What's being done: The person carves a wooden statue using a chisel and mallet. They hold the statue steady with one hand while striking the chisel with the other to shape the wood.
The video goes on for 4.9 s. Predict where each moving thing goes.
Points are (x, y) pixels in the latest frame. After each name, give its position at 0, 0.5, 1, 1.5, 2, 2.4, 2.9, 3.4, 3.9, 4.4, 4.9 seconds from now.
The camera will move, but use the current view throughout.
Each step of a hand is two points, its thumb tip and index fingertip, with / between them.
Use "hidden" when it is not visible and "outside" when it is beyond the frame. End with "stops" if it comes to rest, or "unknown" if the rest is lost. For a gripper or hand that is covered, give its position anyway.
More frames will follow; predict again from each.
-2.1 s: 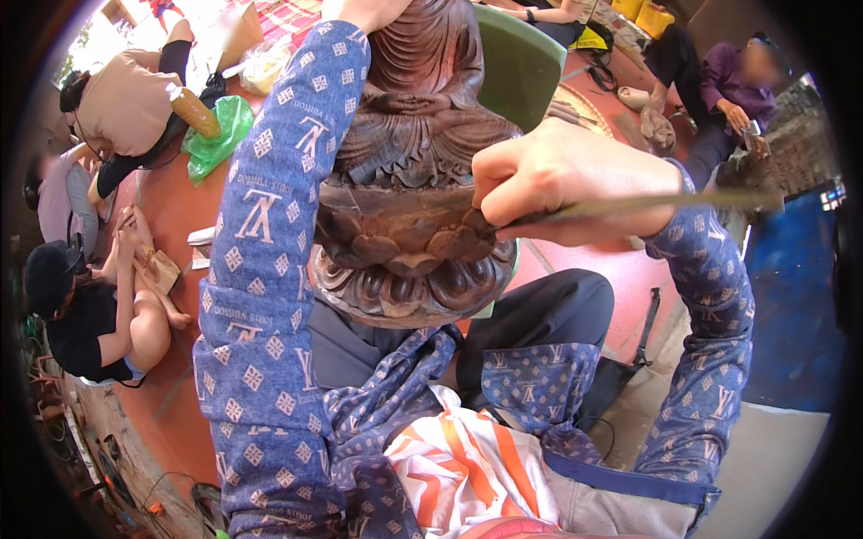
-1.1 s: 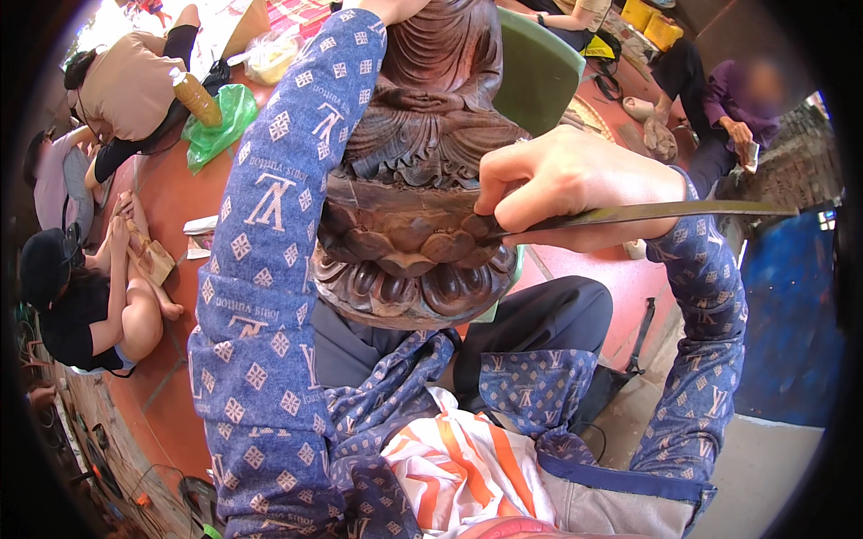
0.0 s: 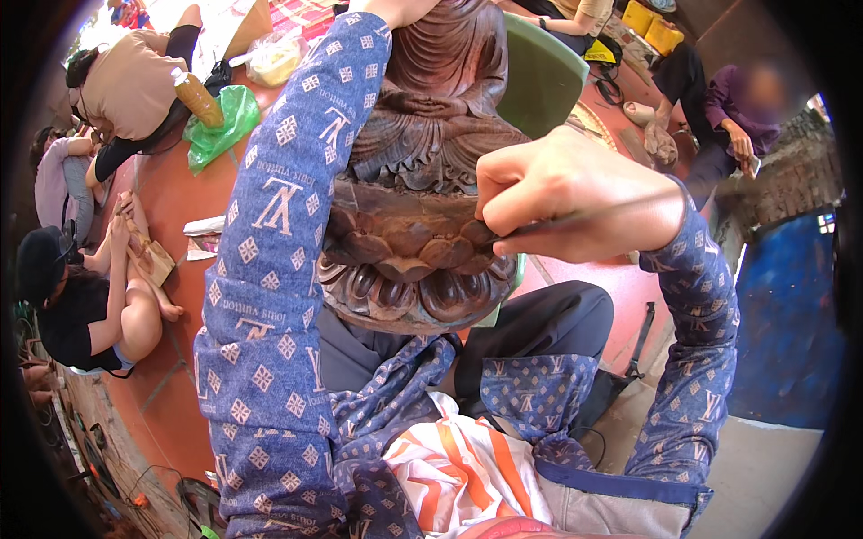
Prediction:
dark wooden Buddha statue: (427, 160) (434, 160) (436, 161) (439, 160) (439, 161) (426, 152) (394, 142) (371, 142) stops
long tapered steel carving blade: (593, 213) (622, 161) (635, 188) (625, 121) (618, 162) (651, 230) (666, 252) (667, 247) (661, 246) (646, 245) (645, 245)
right hand: (514, 245)/(524, 226) (517, 229)/(520, 215) (510, 244)/(523, 223) (513, 216)/(524, 203) (502, 235)/(511, 221) (608, 204)/(608, 211) (657, 218)/(645, 221) (661, 210)/(647, 211) (647, 212)/(635, 214) (619, 217)/(608, 224) (618, 214)/(603, 215)

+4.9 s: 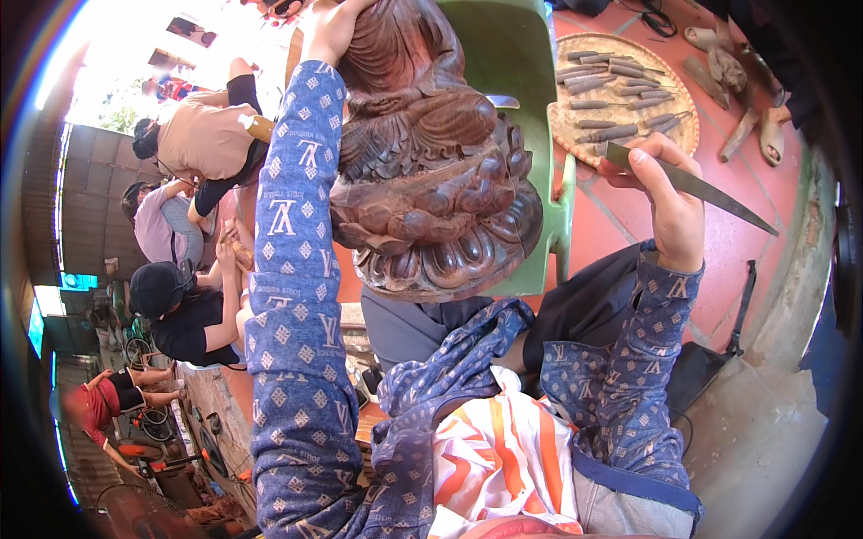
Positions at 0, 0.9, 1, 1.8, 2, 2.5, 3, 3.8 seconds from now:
dark wooden Buddha statue: (419, 140) (423, 152) (423, 148) (427, 158) (444, 170) stops
long tapered steel carving blade: (693, 185) (741, 202) (745, 206) (755, 201) (756, 209) (228, 409) (373, 366) (368, 369)
left hand: outside (356, 7)/(339, 8) (357, 5)/(339, 8) (323, 65)/(253, 48) (302, 154)/(246, 118) (301, 315)/(326, 314) (369, 348)/(368, 342) (374, 359)/(365, 360)
right hand: (635, 151)/(621, 156) (697, 146)/(679, 152) (705, 147)/(687, 152) (700, 148)/(686, 169) (618, 195)/(630, 198) (436, 369)/(417, 332) (683, 192)/(674, 195) (666, 201)/(661, 191)

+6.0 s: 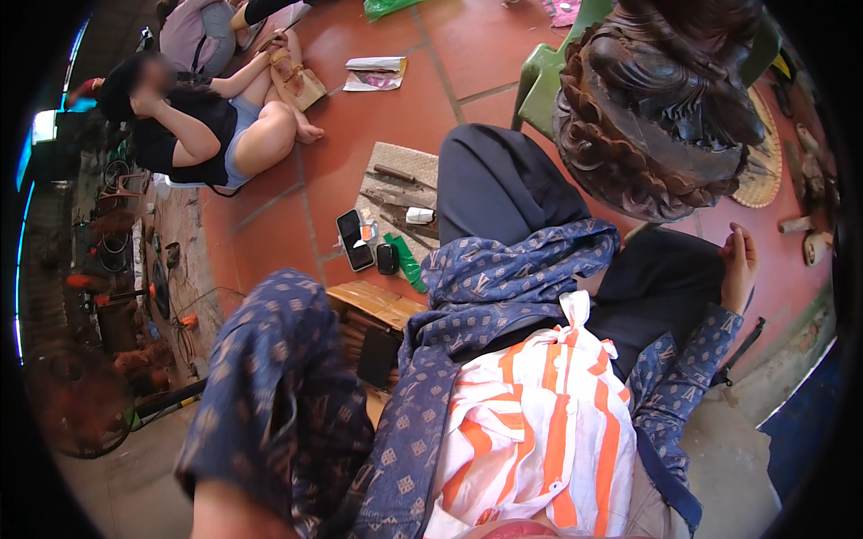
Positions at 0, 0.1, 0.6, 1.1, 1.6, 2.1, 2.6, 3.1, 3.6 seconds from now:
dark wooden Buddha statue: (667, 88) (667, 88) (667, 88) (667, 88) (667, 88) (667, 88) (667, 88) (667, 88) (617, 36)
wide dark steel blade with angled end: (396, 199) (396, 199) (396, 199) (396, 199) (396, 199) (355, 182) (735, 229) (787, 245) (773, 246)
left hand: outside outside outside (381, 169)/(382, 174) (405, 184)/(394, 194) (356, 171)/(361, 178) (664, 225)/(654, 237) unknown
right hand: (735, 228)/(729, 219) (734, 224)/(727, 215) (734, 225)/(727, 217) (733, 226)/(726, 219) (731, 230)/(724, 229) (734, 220)/(727, 219) (695, 218)/(735, 206) (783, 203)/(784, 182) (759, 203)/(756, 203)

